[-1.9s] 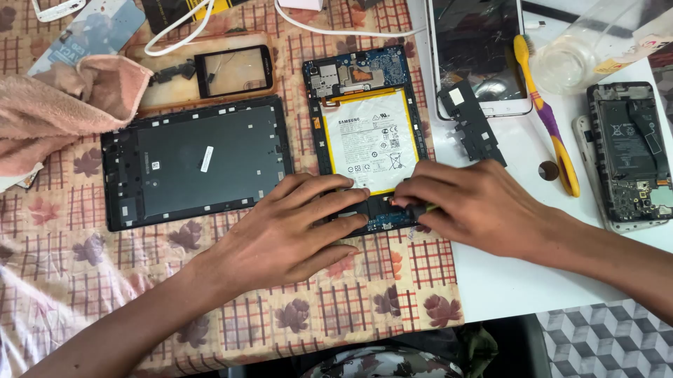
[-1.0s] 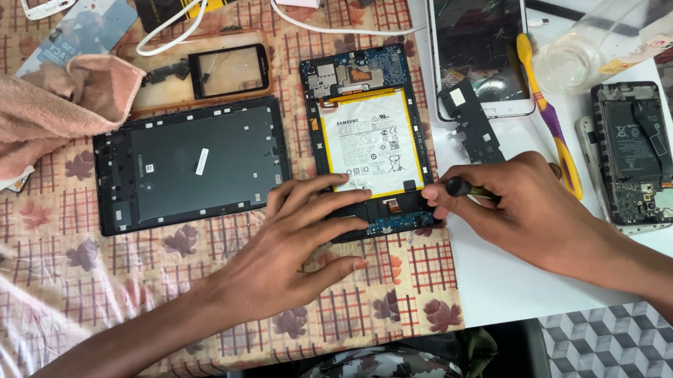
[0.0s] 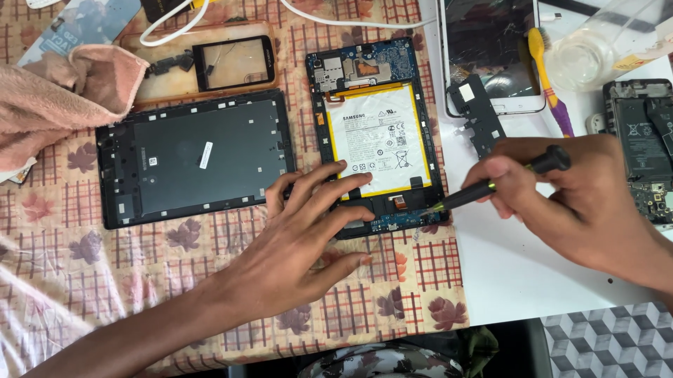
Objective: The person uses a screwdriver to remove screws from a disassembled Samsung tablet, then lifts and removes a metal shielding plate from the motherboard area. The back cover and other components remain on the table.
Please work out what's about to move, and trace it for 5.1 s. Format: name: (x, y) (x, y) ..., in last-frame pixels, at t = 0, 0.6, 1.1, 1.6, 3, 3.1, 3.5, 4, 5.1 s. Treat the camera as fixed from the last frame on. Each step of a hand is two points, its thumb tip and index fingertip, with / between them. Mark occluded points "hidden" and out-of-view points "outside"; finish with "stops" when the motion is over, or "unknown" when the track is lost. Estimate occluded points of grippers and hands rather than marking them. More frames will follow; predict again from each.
black and green screwdriver: (494, 184) (494, 154) (475, 155) (478, 149) (478, 150) (480, 148) (480, 149) (481, 148) (471, 149)
left hand: (358, 262)/(366, 222) (360, 256)/(364, 225) (358, 249)/(364, 225) (358, 249)/(363, 225) (357, 251)/(369, 226) (354, 248)/(358, 226) (357, 251)/(363, 229) (357, 251)/(360, 226) (358, 240)/(362, 221)
right hand: (492, 169)/(481, 189) (491, 134)/(509, 177) (476, 126)/(476, 167) (478, 122)/(475, 162) (482, 116)/(482, 167) (484, 115)/(487, 165) (482, 118)/(484, 168) (485, 120)/(483, 160) (471, 118)/(476, 163)

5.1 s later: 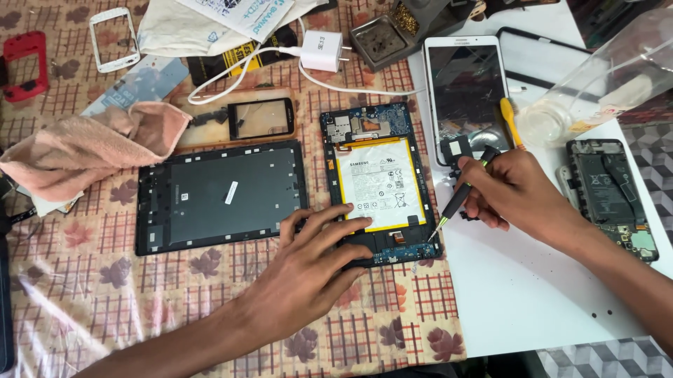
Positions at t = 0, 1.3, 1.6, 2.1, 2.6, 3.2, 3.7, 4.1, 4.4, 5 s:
black and green screwdriver: (463, 194) (460, 190) (460, 190) (457, 195) (458, 198) (422, 292) (524, 189) (505, 194) (529, 185) (478, 226)
small blue circuit board strip: (403, 253) (403, 253) (405, 249) (410, 274) (408, 276) (398, 276) (447, 231) (491, 191) (506, 221) (506, 221)
left hand: (360, 277)/(364, 259) (362, 270)/(365, 252) (362, 271)/(365, 253) (362, 275)/(371, 250) (365, 297)/(376, 278) (364, 288)/(365, 272) (370, 286)/(381, 253) (368, 284)/(378, 255) (365, 279)/(372, 254) (357, 275)/(360, 255)
right hand: (461, 168)/(468, 207) (458, 162)/(467, 205) (458, 164)/(468, 208) (457, 164)/(465, 207) (460, 166)/(457, 204) (417, 301)/(411, 274) (510, 194)/(511, 182) (502, 200)/(514, 187) (499, 181)/(498, 177) (449, 235)/(443, 221)

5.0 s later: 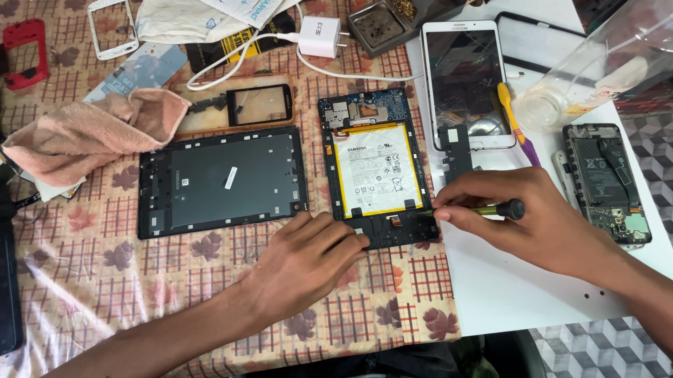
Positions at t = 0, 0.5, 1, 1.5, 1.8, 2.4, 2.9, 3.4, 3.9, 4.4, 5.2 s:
black and green screwdriver: (475, 211) (472, 216) (479, 214) (477, 216) (487, 204) (475, 183) (459, 152) (453, 149) (438, 168) (409, 254) (409, 256)
opened Samsung tablet with white battery: (376, 169) (376, 169) (376, 169) (376, 169) (377, 170) (370, 200) (367, 211) (373, 213) (370, 224) stops
black tablet back cover: (223, 183) (223, 183) (223, 183) (223, 183) (223, 183) (223, 183) (223, 183) (223, 183) (223, 183) (219, 183) (210, 195)
left hand: (356, 261)/(359, 242) (344, 233)/(346, 211) (347, 236)/(349, 211) (347, 237)/(352, 216) (366, 263)/(359, 238) (363, 281)/(345, 281) (369, 309)/(345, 292) (374, 305)/(347, 289) (343, 238)/(338, 208) (316, 214)/(306, 183) (310, 200)/(304, 171)
right hand: (447, 221)/(441, 207) (445, 226)/(441, 213) (458, 219)/(455, 207) (451, 221)/(452, 203) (459, 206)/(463, 196) (460, 195)/(449, 168) (442, 170)/(426, 142) (428, 163)/(426, 139) (418, 212)/(410, 160) (414, 305)/(378, 256) (415, 306)/(380, 259)

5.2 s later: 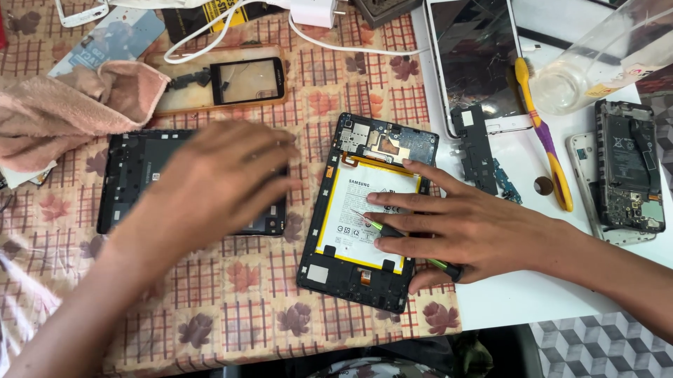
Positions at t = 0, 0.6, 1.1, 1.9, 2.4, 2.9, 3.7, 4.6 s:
black and green screwdriver: (408, 244) (410, 242) (411, 243) (409, 238) (459, 180) (485, 176) (485, 135) (482, 134)
opened Samsung tablet with white battery: (368, 212) (370, 213) (371, 212) (364, 205) (357, 199) (359, 170) (350, 172) (351, 173)
black tablet back cover: (193, 183) (190, 195) (180, 230) (188, 241) stops
left hand: (304, 187)/(298, 154) (234, 259)/(227, 146) (247, 231)/(198, 133) (328, 251)/(311, 152) (359, 302)/(380, 219) (318, 246)/(310, 142) (293, 242)/(297, 132) (299, 242)/(301, 137)
right hand: (413, 295)/(378, 247) (415, 296)/(380, 247) (416, 298)/(381, 247) (388, 280)/(384, 224) (435, 201)/(433, 161) (465, 173)/(464, 153) (469, 153)/(520, 99) (472, 150)/(525, 103)

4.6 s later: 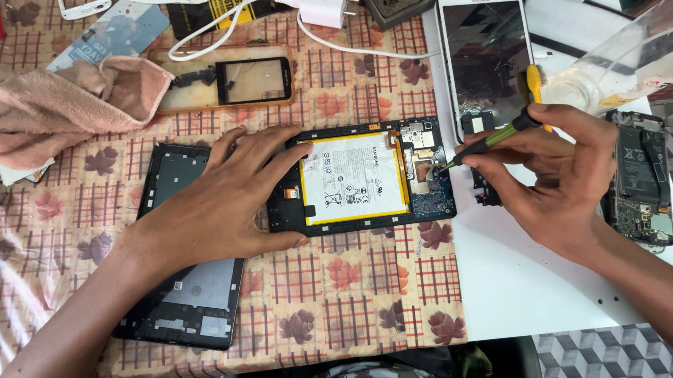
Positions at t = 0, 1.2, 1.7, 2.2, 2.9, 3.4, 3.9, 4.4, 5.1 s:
black and green screwdriver: (490, 141) (477, 142) (488, 134) (489, 137) (476, 125) (479, 145) (488, 141) (486, 144) (500, 133)
left hand: (300, 245)/(305, 138) (301, 248)/(302, 138) (306, 248)/(311, 141) (345, 281)/(357, 205) (342, 266)/(361, 201) (341, 265)/(359, 207) (292, 233)/(290, 138) (267, 230)/(271, 133) (256, 207)/(248, 123)
right hand: (479, 157)/(536, 111) (456, 164)/(509, 116) (479, 144)/(529, 99) (494, 150)/(538, 104) (484, 139)/(522, 86) (473, 161)/(519, 111) (487, 162)/(527, 112) (479, 163)/(533, 118) (505, 143)/(553, 104)

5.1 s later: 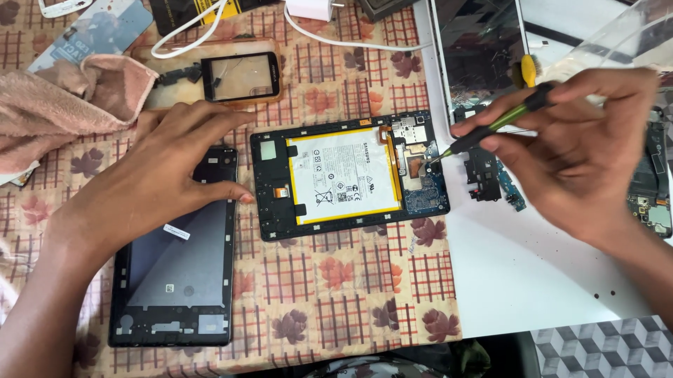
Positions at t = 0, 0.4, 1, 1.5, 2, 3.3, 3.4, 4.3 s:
black and green screwdriver: (494, 126) (486, 130) (490, 129) (469, 165) (456, 170) (400, 59) (409, 44) (459, 138)
left hand: (250, 206)/(240, 120) (253, 206)/(244, 121) (250, 204)/(245, 129) (252, 204)/(247, 129) (249, 203)/(246, 130) (255, 201)/(249, 130) (256, 200)/(254, 127) (386, 296)/(396, 232)
right hand: (500, 136)/(548, 95) (494, 140)/(535, 95) (500, 139)/(543, 96) (454, 176)/(446, 157) (448, 179)/(447, 167) (384, 63)/(398, 68) (385, 48)/(397, 62) (460, 152)/(515, 87)

